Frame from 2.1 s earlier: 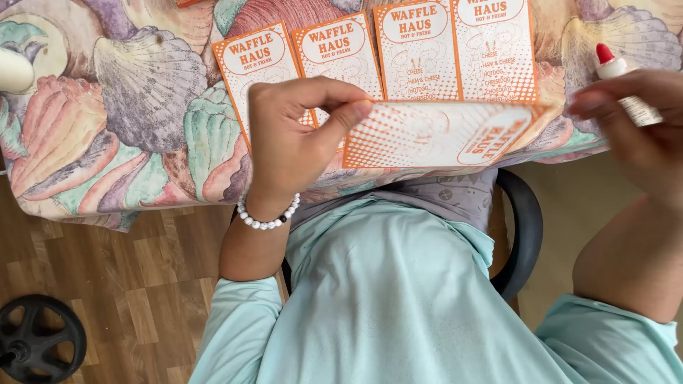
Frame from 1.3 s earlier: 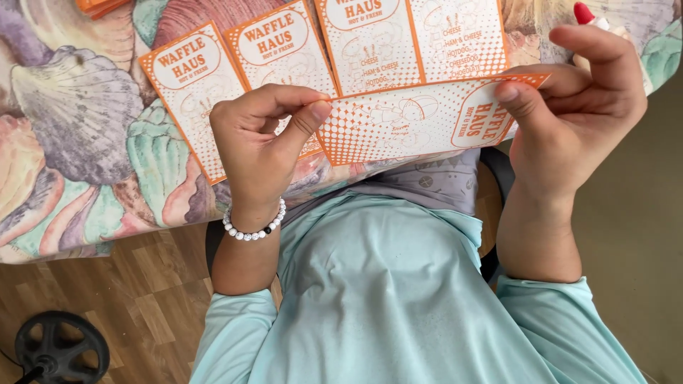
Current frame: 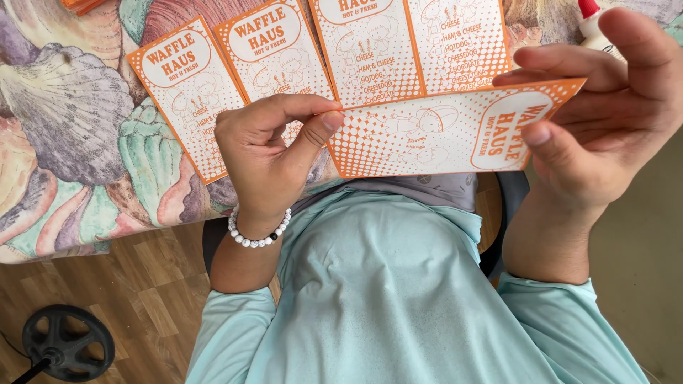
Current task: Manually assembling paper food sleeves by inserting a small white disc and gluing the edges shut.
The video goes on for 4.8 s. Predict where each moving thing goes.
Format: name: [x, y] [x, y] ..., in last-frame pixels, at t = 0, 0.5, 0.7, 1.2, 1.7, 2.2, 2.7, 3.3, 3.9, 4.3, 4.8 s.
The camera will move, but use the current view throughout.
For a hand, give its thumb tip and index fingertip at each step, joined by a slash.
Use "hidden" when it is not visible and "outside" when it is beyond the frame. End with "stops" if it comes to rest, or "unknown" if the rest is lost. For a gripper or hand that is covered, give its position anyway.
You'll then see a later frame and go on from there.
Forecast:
orange and white Waffle Haus paper sleeve: [446, 130] [398, 124] [410, 128] [399, 137] [404, 145] [395, 114] [365, 106] [388, 92] outside outside outside
white glue bottle with red cap: [598, 34] [598, 34] [598, 34] [598, 34] [598, 34] [598, 34] [598, 34] [598, 34] outside outside outside
left hand: [339, 110]/[335, 107] [308, 108]/[304, 110] [359, 118]/[355, 121] [332, 116]/[329, 121] [361, 109]/[358, 115] [321, 85]/[317, 90] [278, 71]/[273, 76] [313, 62]/[307, 59] outside [564, 20]/outside [610, 76]/[627, 52]

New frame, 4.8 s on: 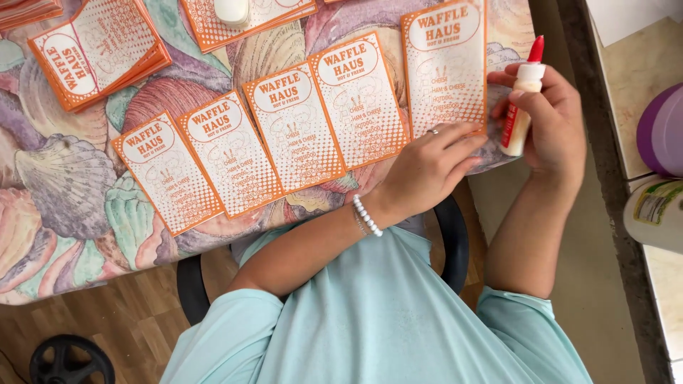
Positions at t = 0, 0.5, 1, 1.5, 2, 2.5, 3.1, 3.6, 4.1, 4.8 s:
orange and white Waffle Haus paper sleeve: [445, 70] [448, 90] stops
orange and white Waffle Haus paper sleeve: [359, 100] [359, 100] [359, 100] [352, 98] [319, 122] [314, 132] [318, 142] stops
white glue bottle with red cap: [521, 107] [541, 93] [463, 141] [449, 169] [385, 182] [404, 180] [429, 215] [449, 198] [399, 190] [320, 176]
left hand: [472, 154]/[481, 137] [417, 136]/[424, 112] [389, 153]/[385, 142] [370, 141]/[362, 142] [300, 183]/[289, 162] [307, 231]/[289, 186] [287, 321]/[280, 303] [282, 222]/[282, 210] [294, 218]/[292, 187] [294, 221]/[292, 192]
right hand: [511, 96]/[505, 75] [527, 79]/[567, 41] [433, 152]/[451, 124] [410, 179]/[431, 152] [370, 183]/[377, 169] [393, 187]/[394, 161] [413, 230]/[433, 207] [438, 212]/[476, 188] unknown

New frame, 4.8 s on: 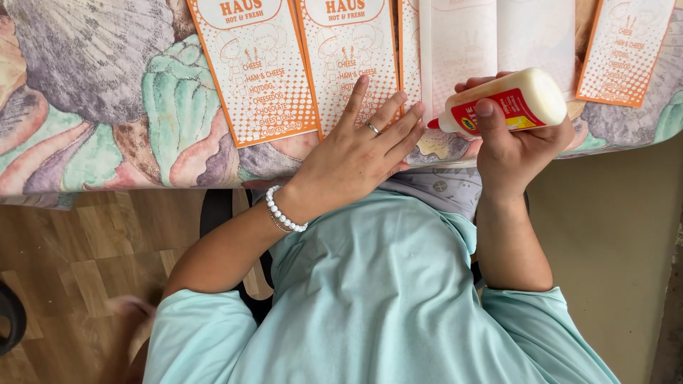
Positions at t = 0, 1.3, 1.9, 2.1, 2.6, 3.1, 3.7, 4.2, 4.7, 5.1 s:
white glue bottle with red cap: [504, 105] [537, 101] [591, 96] [595, 100] [530, 99] [571, 97] [606, 98] [609, 107] [612, 116] [500, 83]
right hand: [486, 95]/[497, 92] [529, 88]/[544, 87] [598, 79]/[595, 77] [607, 87]/[603, 78] [521, 86]/[523, 86] [578, 80]/[577, 77] [641, 83]/[609, 82] unknown

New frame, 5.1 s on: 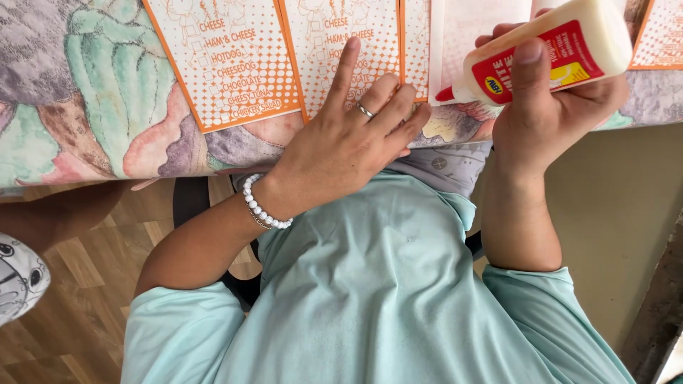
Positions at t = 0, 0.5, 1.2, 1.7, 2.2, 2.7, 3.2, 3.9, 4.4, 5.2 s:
orange and white Waffle Haus paper sleeve: [486, 19] [486, 19] [486, 19] [486, 19] [486, 19] [486, 19] [486, 19] [498, 20] outside [618, 13]
white glue bottle with red cap: [542, 55] [572, 22] outside outside outside outside outside outside outside outside
left hand: [412, 144]/[423, 103] [417, 149]/[432, 106] [413, 152]/[430, 109] [413, 153]/[431, 109] [413, 150]/[434, 106] [418, 157]/[438, 101] [483, 10]/outside outside outside outside
right hand: [529, 38]/[543, 35] [516, 13]/[506, 17] outside outside outside outside outside outside outside outside

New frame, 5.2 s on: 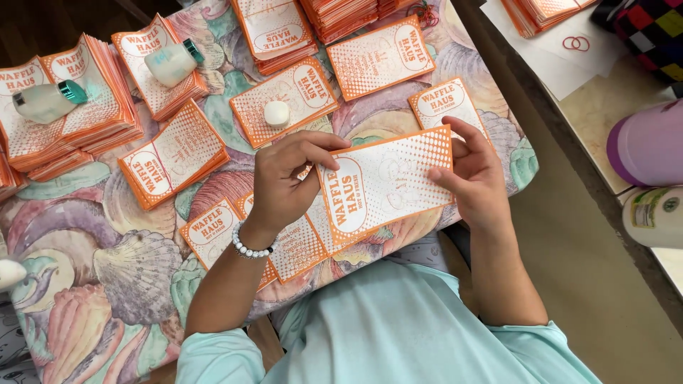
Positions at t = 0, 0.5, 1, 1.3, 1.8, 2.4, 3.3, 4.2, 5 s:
orange and white Waffle Haus paper sleeve: [388, 183] [474, 171] [459, 168] [452, 164] [436, 183] [414, 177] [397, 161] [407, 170] [415, 174]
white glue bottle with red cap: [414, 170] [393, 183] stops
left hand: [323, 155]/[335, 172] [471, 156]/[467, 151] [433, 139]/[433, 131] [428, 147]/[426, 139] [417, 150]/[413, 149] [411, 152]/[408, 148] [349, 153]/[346, 146] [380, 152]/[377, 144] [355, 164]/[354, 159]
right hand: [431, 176]/[447, 122] [493, 173]/[562, 106] [485, 156]/[568, 106] [489, 148]/[571, 98] [480, 153]/[537, 105] [425, 160]/[437, 134] [441, 154]/[474, 102] [426, 176]/[436, 126] [476, 143]/[510, 113]

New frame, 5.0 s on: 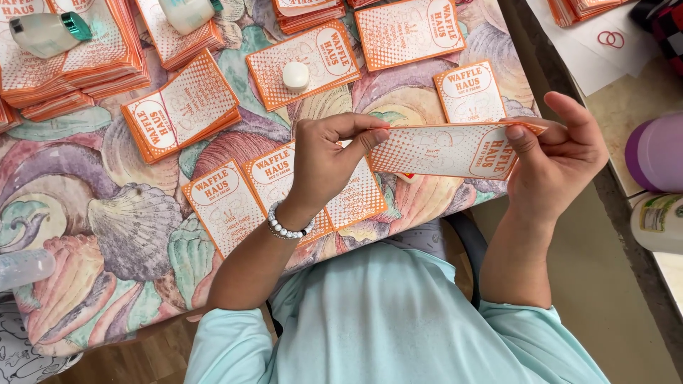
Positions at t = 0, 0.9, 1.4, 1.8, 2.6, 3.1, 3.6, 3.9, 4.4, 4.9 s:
orange and white Waffle Haus paper sleeve: [446, 149] [409, 145] [313, 162] [337, 179] [347, 182] [326, 198] [350, 217] [364, 228] [426, 293] [491, 97]
white glue bottle with red cap: [406, 176] [399, 142] [397, 131] [412, 117] stops
left hand: [386, 131]/[385, 126] [348, 130]/[347, 124] [262, 159]/[262, 155] [328, 175]/[330, 175] [298, 178]/[296, 178] [264, 208]/[261, 209] [283, 232]/[276, 229] [291, 238]/[288, 239] [381, 250]/[389, 222] [377, 217]/[364, 212]
right hand: [511, 125]/[551, 97] [549, 98]/[550, 83] [396, 150]/[406, 116] [335, 184]/[333, 160] [408, 164]/[418, 129] [518, 119]/[506, 134] [410, 180]/[445, 140] [435, 183]/[464, 140] [440, 283]/[413, 255] [511, 86]/[524, 63]

